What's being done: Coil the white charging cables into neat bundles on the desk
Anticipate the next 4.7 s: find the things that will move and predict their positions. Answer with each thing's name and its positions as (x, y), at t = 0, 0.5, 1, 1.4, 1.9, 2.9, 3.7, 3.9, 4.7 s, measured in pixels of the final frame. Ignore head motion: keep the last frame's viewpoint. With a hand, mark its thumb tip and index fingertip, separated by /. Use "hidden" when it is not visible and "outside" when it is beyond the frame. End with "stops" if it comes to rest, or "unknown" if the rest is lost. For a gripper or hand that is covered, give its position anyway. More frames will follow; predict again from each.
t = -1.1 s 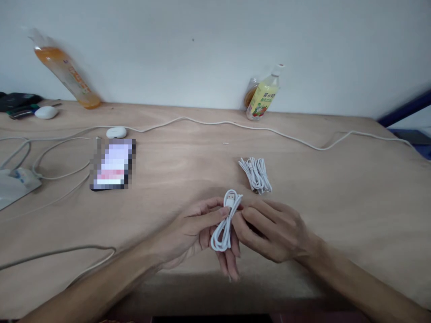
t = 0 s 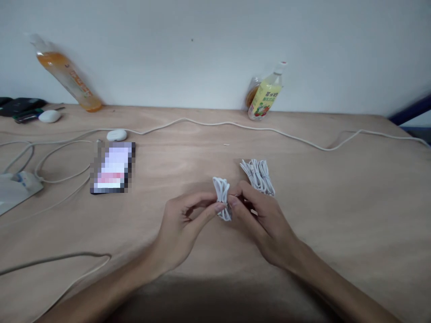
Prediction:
white coiled charging cable: (222, 199) (221, 199) (225, 206) (232, 208) (220, 203) (220, 204) (218, 201) stops
left hand: (227, 203)/(229, 204) (225, 199)/(227, 203) (220, 192)/(221, 175) (225, 207)/(230, 202) (229, 205)/(226, 201) (226, 200)/(224, 194) (227, 200)/(225, 191) (227, 201)/(224, 190) (228, 200)/(219, 190)
right hand: (229, 198)/(233, 214) (228, 198)/(229, 209) (231, 199)/(229, 212) (225, 200)/(234, 210) (228, 201)/(224, 214) (232, 199)/(225, 206) (226, 198)/(230, 201) (226, 198)/(230, 199) (224, 201)/(230, 205)

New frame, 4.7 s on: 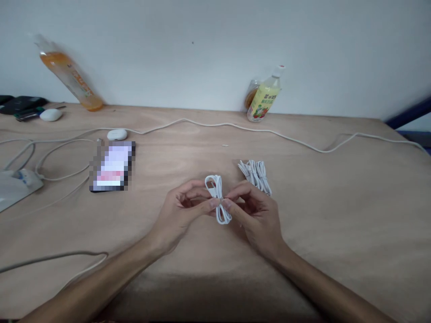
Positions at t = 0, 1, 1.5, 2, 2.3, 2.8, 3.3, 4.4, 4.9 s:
left hand: (225, 200)/(217, 191) (231, 214)/(234, 196) (227, 209)/(222, 181) (219, 202)/(212, 187) (220, 202)/(214, 180) (220, 206)/(217, 196) (222, 205)/(220, 202) (221, 205)/(225, 198) (217, 199)/(219, 187)
right hand: (221, 201)/(227, 205) (220, 206)/(221, 204) (221, 201)/(218, 199) (220, 195)/(211, 213) (219, 201)/(215, 205) (219, 202)/(215, 206) (220, 201)/(218, 206) (224, 194)/(223, 210) (227, 192)/(224, 204)

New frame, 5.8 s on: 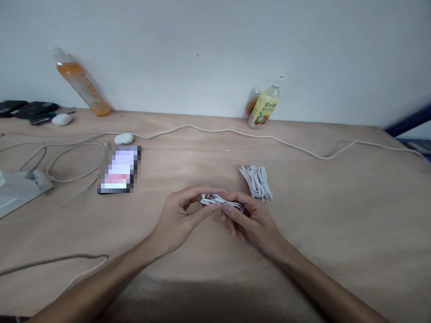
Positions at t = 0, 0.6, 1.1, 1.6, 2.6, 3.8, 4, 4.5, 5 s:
left hand: (220, 205)/(225, 194) (223, 207)/(224, 195) (224, 211)/(225, 200) (225, 211)/(224, 201) (224, 209)/(224, 199) (225, 214)/(229, 209) (226, 215)/(229, 208) (226, 218)/(229, 211) (222, 210)/(222, 193)
right hand: (221, 206)/(217, 210) (225, 208)/(225, 203) (226, 207)/(225, 205) (227, 209)/(223, 208) (230, 200)/(224, 208) (227, 206)/(227, 210) (227, 207)/(228, 210) (227, 207)/(229, 215) (234, 197)/(223, 211)

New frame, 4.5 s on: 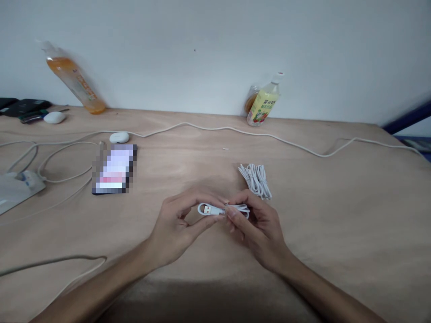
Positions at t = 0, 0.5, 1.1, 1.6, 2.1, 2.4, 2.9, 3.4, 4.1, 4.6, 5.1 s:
white coiled charging cable: (223, 210) (217, 201) (215, 199) (213, 196) (213, 199) (215, 198) (215, 198) (219, 198) (219, 199) (217, 199) (214, 192)
left hand: (224, 218)/(227, 211) (220, 210)/(219, 192) (225, 203)/(226, 200) (226, 200)/(227, 205) (222, 199)/(228, 210) (222, 201)/(226, 203) (226, 206)/(227, 209) (226, 212)/(219, 205) (225, 211)/(222, 204) (226, 206)/(221, 215) (222, 201)/(229, 198)
right hand: (225, 207)/(227, 215) (232, 196)/(221, 211) (221, 204)/(218, 210) (216, 207)/(213, 225) (217, 209)/(212, 224) (216, 212)/(214, 228) (214, 212)/(210, 215) (213, 213)/(215, 211) (212, 213)/(222, 213) (212, 214)/(214, 204) (217, 211)/(222, 231)

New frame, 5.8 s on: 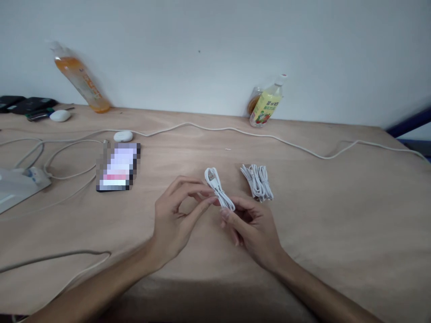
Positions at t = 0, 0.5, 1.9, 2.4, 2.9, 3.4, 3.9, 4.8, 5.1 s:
white coiled charging cable: (219, 190) (218, 194) (216, 192) (216, 190) (212, 188) (229, 199) (233, 205) (233, 201) (234, 201)
left hand: (214, 199)/(215, 194) (212, 198)/(216, 197) (225, 204)/(226, 200) (224, 198)/(230, 189) (218, 193)/(233, 192) (238, 218)/(243, 222) (233, 212)/(244, 232) (237, 225)/(242, 225) (239, 225)/(245, 229)
right hand: (217, 209)/(209, 205) (214, 215)/(209, 211) (214, 213)/(212, 215) (221, 203)/(216, 225) (230, 193)/(223, 199) (238, 184)/(239, 196) (236, 188)/(229, 195) (230, 190)/(232, 200) (230, 191)/(233, 201)

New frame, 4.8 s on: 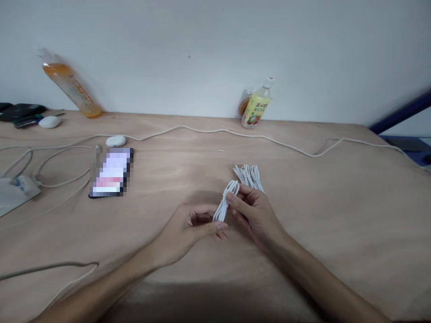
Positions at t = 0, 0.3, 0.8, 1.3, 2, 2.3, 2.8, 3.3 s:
white coiled charging cable: (226, 202) (227, 202) (225, 199) (221, 202) (216, 208) (211, 206) (204, 203) (195, 201)
white coiled charging cable: (257, 178) (257, 178) (257, 178) (257, 178) (257, 178) (257, 178) (258, 184) (209, 199)
left hand: (230, 225)/(235, 225) (232, 225)/(238, 228) (227, 217)/(241, 222) (223, 210)/(225, 215) (225, 215)/(220, 195) (220, 208)/(218, 201) (211, 204)/(210, 193) (198, 184)/(212, 187)
right hand: (222, 191)/(225, 201) (222, 192)/(226, 201) (227, 190)/(220, 201) (221, 191)/(220, 205) (217, 198)/(217, 210) (261, 168)/(260, 178) (254, 176)/(256, 185) (208, 189)/(213, 198)

